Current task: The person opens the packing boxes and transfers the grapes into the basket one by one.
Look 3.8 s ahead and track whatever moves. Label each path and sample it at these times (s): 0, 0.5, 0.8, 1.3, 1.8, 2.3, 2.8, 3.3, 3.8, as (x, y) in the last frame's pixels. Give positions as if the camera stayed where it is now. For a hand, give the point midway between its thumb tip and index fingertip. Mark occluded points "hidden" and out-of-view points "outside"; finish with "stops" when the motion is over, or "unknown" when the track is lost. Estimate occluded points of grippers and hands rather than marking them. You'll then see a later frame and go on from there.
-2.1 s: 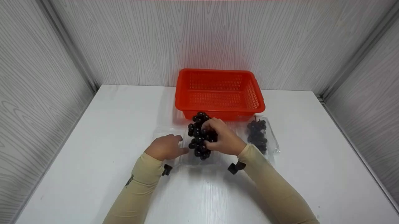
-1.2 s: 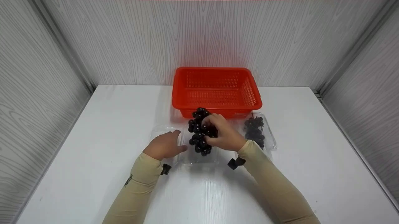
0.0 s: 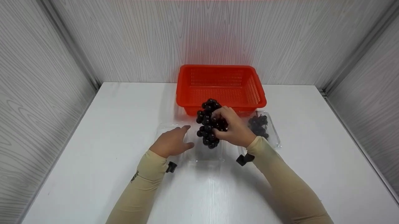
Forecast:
bunch of dark grapes: (210, 123) (213, 122) (213, 122) (215, 120) (217, 115) (221, 105) (224, 93) (227, 88) (224, 91)
right hand: (211, 121) (213, 120) (214, 120) (214, 118) (218, 112) (221, 102) (224, 90) (227, 81) (225, 84)

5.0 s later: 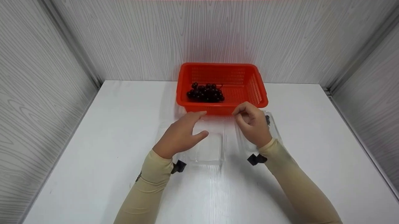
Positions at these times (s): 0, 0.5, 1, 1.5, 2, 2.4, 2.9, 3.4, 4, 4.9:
clear plastic clamshell box: (189, 142) (189, 142) (189, 142) (189, 142) (189, 142) (189, 142) (192, 142) (185, 140) (174, 137) (160, 133)
left hand: (205, 120) (209, 124) (214, 134) (217, 142) (221, 151) (224, 155) (224, 161) (220, 153) (209, 149) (193, 145)
right hand: (233, 111) (235, 120) (229, 130) (230, 134) stops

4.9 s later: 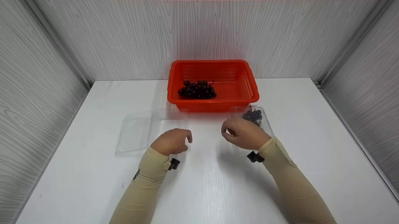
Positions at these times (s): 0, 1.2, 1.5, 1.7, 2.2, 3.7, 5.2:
clear plastic box with grapes inside: (252, 126) (252, 126) (250, 126) (251, 126) (250, 126) (234, 133) (225, 134)
left hand: (185, 142) (187, 123) (199, 123) (202, 129) (201, 134) (202, 140) (203, 141)
right hand: (222, 131) (229, 119) (234, 119) (234, 121) (234, 122) (225, 132) (231, 131)

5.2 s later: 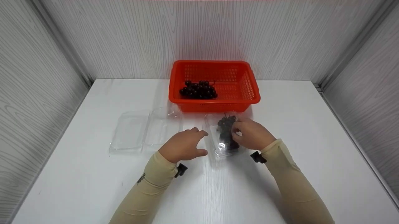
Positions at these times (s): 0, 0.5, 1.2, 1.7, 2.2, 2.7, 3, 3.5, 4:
clear plastic box with grapes inside: (226, 135) (226, 135) (225, 135) (221, 134) (217, 132) (217, 131) (217, 131) (212, 132) (212, 133)
right hand: (232, 132) (230, 135) (223, 137) (216, 135) (211, 137) (228, 125) (230, 133) (225, 134) (222, 137)

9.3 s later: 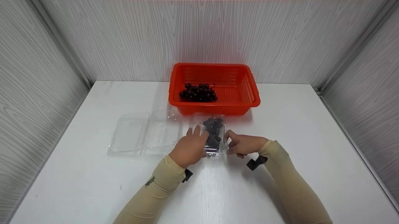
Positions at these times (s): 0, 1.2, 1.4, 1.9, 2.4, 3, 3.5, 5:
left hand: (203, 141) (206, 141) (211, 141) (217, 143) stops
right hand: (223, 145) (224, 144) (225, 143) (228, 146) stops

